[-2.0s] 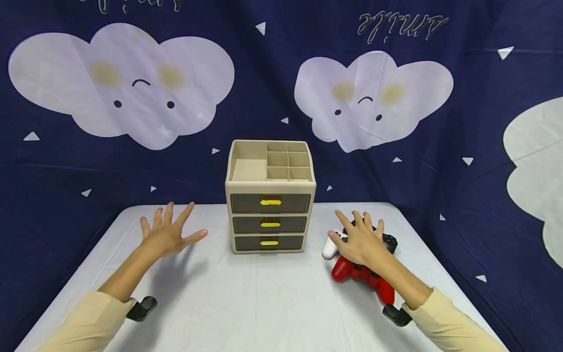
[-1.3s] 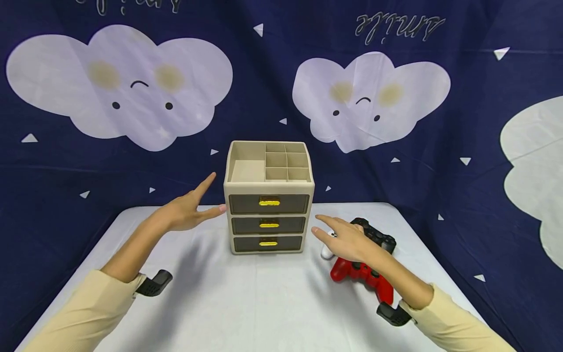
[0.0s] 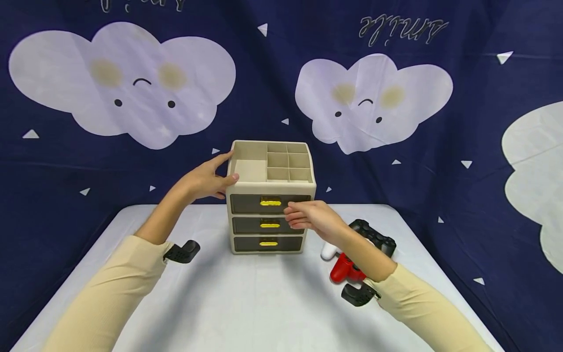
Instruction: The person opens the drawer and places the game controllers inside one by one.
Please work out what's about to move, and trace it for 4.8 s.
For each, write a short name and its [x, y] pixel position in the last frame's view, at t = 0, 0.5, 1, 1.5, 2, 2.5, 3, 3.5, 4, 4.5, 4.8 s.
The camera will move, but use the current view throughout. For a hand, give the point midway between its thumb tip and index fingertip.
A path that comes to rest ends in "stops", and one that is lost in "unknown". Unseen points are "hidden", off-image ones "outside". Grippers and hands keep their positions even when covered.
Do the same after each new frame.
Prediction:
translucent gray drawer with gold handle: [270, 203] [270, 203] [270, 203] [270, 204] [271, 209] [271, 221] [271, 228] [272, 237] stops
right hand: [287, 209] [281, 207] [276, 204] [274, 205] [277, 211] [278, 225] [277, 234] [281, 249] [283, 251] [314, 237] [331, 230]

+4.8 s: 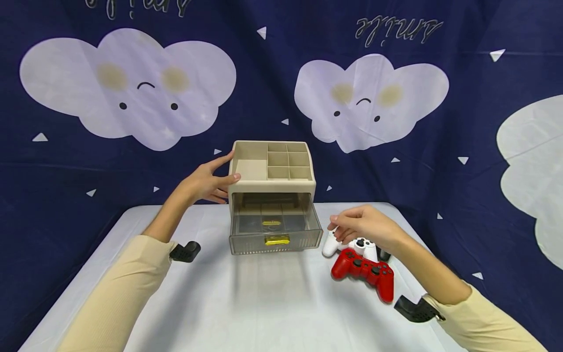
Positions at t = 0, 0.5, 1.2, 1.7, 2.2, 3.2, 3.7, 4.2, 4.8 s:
red game controller: [363, 270] [363, 270] [363, 270] [363, 270] [362, 270] [361, 268] [358, 248] [357, 222] [351, 203]
right hand: [331, 226] [349, 229] [367, 255] [368, 265] [366, 270] [367, 266] [366, 246] [366, 220] [364, 198]

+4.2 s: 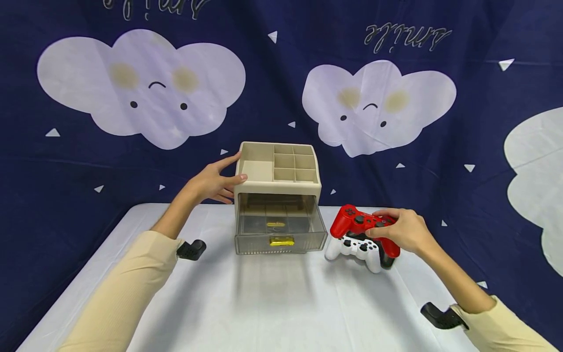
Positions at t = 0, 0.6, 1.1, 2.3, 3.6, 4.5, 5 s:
red game controller: [365, 224] [363, 203] [344, 186] [280, 206] [277, 217] stops
right hand: [370, 224] [370, 203] [348, 186] [285, 204] [282, 218] [283, 213] [297, 207]

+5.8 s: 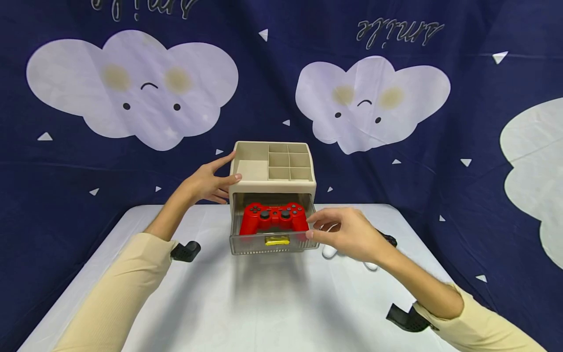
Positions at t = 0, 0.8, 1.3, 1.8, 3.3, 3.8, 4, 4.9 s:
translucent gray drawer with gold handle: [276, 238] [276, 238] [276, 238] [276, 237] [271, 210] [271, 205] stops
right hand: [308, 230] [293, 256] [283, 253] [282, 247] [275, 215] [275, 208] stops

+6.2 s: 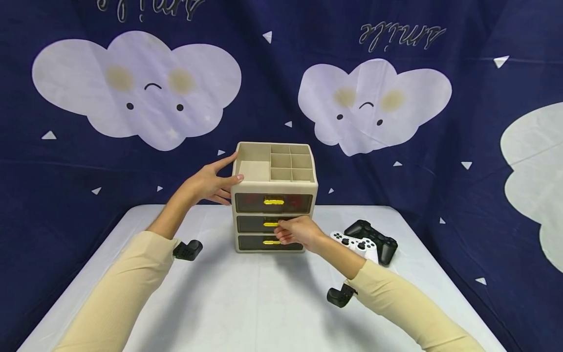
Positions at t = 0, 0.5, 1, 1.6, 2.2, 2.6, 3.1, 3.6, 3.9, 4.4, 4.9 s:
translucent gray drawer with gold handle: [273, 225] [272, 230] [272, 240] [272, 253] stops
right hand: [276, 229] [278, 235] [278, 248] [279, 267] [279, 274] [292, 266] [321, 229] [345, 221] [352, 226] [359, 232] [361, 239]

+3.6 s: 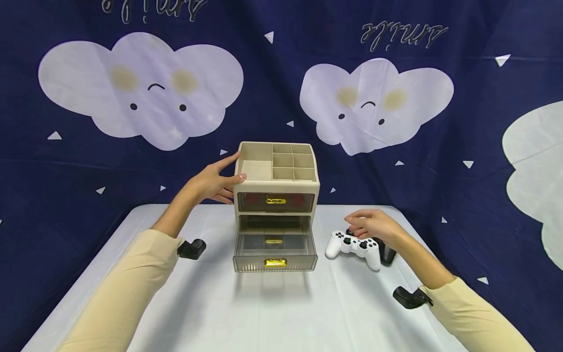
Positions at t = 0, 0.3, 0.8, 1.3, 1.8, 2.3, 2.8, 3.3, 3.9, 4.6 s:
white game controller: [354, 245] [354, 245] [354, 245] [354, 245] [353, 245] [353, 246] [352, 246] [351, 247] [356, 231] [349, 219]
right hand: [347, 220] [354, 224] [360, 231] [363, 238] [360, 243] [360, 246] [358, 247] [358, 248] [364, 233] [356, 221]

